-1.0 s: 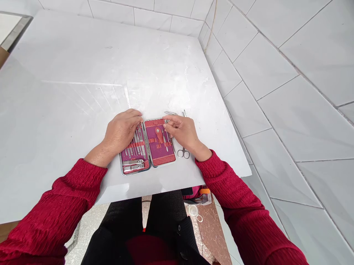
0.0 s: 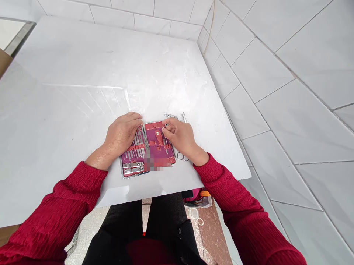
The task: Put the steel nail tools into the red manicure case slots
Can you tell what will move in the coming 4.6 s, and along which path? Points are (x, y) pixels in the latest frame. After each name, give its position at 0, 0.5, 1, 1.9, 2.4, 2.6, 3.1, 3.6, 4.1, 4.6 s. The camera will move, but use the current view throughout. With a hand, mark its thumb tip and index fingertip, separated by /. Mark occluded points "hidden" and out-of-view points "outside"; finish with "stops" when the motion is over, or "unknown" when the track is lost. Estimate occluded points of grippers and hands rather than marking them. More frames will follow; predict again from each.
slim steel cuticle tool: (166, 140) (167, 142) (167, 145) hidden hidden hidden hidden hidden hidden (166, 147)
flat steel tweezers: (185, 118) (185, 118) (185, 118) (185, 122) (186, 123) (186, 124) (175, 124) (164, 134) (165, 139) (167, 143)
right hand: (165, 129)/(160, 127) (165, 129)/(161, 131) (164, 132)/(164, 137) (188, 116)/(185, 119) (184, 116)/(188, 122) (187, 118)/(188, 124) (172, 117)/(173, 116) (161, 125)/(160, 121) (161, 128)/(161, 129) (163, 130)/(162, 133)

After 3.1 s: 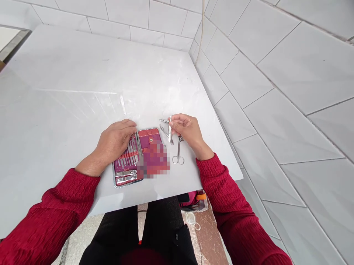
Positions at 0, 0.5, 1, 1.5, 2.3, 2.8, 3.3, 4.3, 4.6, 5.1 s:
flat steel tweezers: (170, 130) (160, 139) (161, 144) (162, 148) (162, 146) hidden hidden (163, 148) stops
steel cuticle nipper: (167, 133) (167, 133) (167, 133) (167, 133) (167, 133) (167, 133) (168, 134) (167, 125) (151, 128) (150, 132)
left hand: (131, 132)/(139, 134) (132, 132)/(140, 135) (132, 132)/(139, 135) (132, 132)/(140, 134) (132, 132)/(140, 134) (132, 132)/(140, 133) (132, 132)/(140, 133) (151, 141)/(152, 146) (150, 143)/(154, 145) (150, 144)/(153, 146)
right hand: (167, 122)/(168, 122) (157, 130)/(155, 127) (157, 133)/(157, 134) (158, 135)/(157, 138) (165, 132)/(156, 136) (174, 122)/(167, 122) (172, 123)/(176, 128) (169, 116)/(174, 119) (155, 119)/(158, 120) (156, 126)/(151, 118)

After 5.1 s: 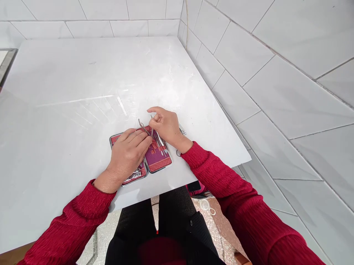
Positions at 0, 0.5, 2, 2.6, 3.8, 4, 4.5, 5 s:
steel cuticle nipper: (148, 129) (148, 130) (149, 141) stops
small steel nail clipper: hidden hidden hidden (160, 116) (153, 125) (150, 126) (147, 128) (145, 130)
left hand: (148, 141)/(152, 142) (148, 141)/(152, 141) (143, 139)/(148, 139) (141, 137)/(145, 138) stops
right hand: (153, 122)/(146, 115) (154, 123)/(147, 118) (155, 125)/(153, 128) (164, 115)/(163, 117) (160, 122)/(160, 127) (155, 124)/(157, 127) (153, 127)/(155, 129) (149, 129)/(155, 136)

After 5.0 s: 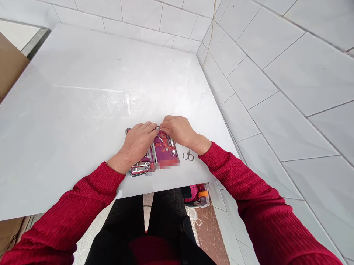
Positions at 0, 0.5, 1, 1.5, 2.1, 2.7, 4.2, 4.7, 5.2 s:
slanted steel nail clipper: (193, 136) (193, 136) (193, 136) (193, 136) (189, 136) (186, 132) (156, 155) (157, 152) (158, 149)
left hand: (156, 134)/(158, 135) (155, 132)/(158, 134) (146, 125)/(145, 130) stops
right hand: (162, 128)/(166, 136) (194, 129)/(193, 134) (194, 141)/(196, 144) (192, 154)/(192, 155) (194, 138)/(196, 137) (190, 136)/(190, 139) (158, 148)/(159, 149) (191, 158)/(193, 159) (193, 159)/(195, 163)

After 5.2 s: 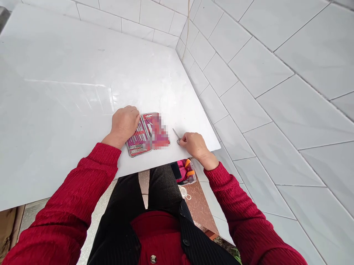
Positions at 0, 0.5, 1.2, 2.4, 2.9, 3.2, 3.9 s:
small steel scissors: (179, 138) (179, 138) (165, 144) (160, 139) (160, 135) stops
left hand: (138, 115)/(138, 119) (138, 115)/(139, 120) (138, 115)/(138, 120) (138, 116)/(138, 119) (128, 111)/(131, 113) (128, 137)/(127, 134) (133, 148)/(130, 138)
right hand: (181, 140)/(183, 144) (183, 142)/(183, 145) (171, 149)/(171, 151) (160, 142)/(163, 146) (171, 140)/(171, 143) stops

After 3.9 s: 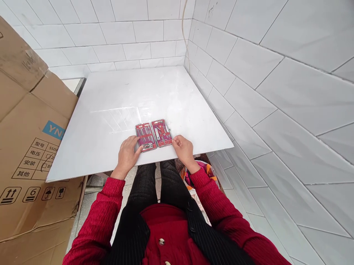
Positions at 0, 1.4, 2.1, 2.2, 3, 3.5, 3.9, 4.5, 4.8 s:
large steel nail clipper: (148, 148) (147, 148) (147, 148) (147, 148) (117, 144) stops
medium steel nail clipper: (147, 145) (146, 146) (147, 146) (147, 146) (118, 141) stops
left hand: (142, 145)/(141, 138) (143, 149)/(142, 143) (143, 151)/(141, 144) stops
right hand: (173, 141)/(173, 143) (154, 147)/(153, 144) (152, 148)/(154, 146) (154, 148)/(155, 145) (122, 143)/(125, 141) (144, 130)/(145, 132) (140, 129)/(142, 130) unknown

